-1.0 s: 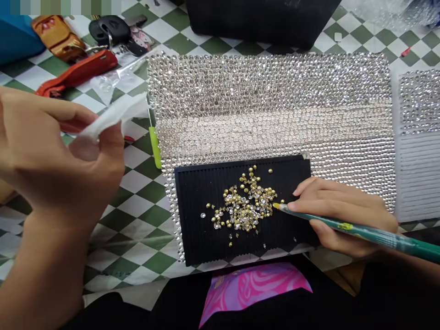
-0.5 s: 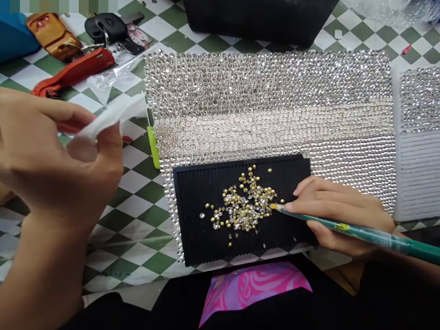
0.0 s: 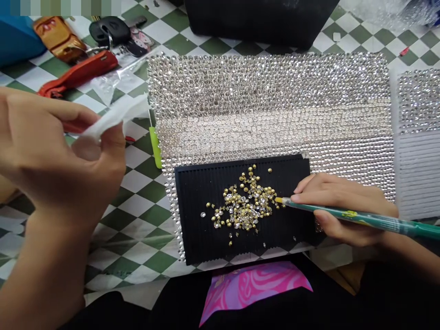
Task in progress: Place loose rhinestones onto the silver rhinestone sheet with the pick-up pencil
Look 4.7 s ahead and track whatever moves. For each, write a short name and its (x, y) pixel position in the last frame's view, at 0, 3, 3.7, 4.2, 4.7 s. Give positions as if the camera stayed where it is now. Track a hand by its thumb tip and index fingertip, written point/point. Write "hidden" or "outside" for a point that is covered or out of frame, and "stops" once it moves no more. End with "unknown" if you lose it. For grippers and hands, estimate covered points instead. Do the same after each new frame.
white tissue: (111, 121) (132, 124) stops
green pick-up pencil: (363, 218) (371, 219) (367, 232) (374, 224) hidden
left hand: (122, 139)/(88, 120) (138, 153)/(166, 147) (111, 149)/(152, 155) (113, 148)/(148, 158) (113, 150)/(143, 164)
right hand: (312, 212)/(293, 205) (316, 207)/(297, 202) (314, 216)/(296, 215) (337, 213)/(314, 209) unknown

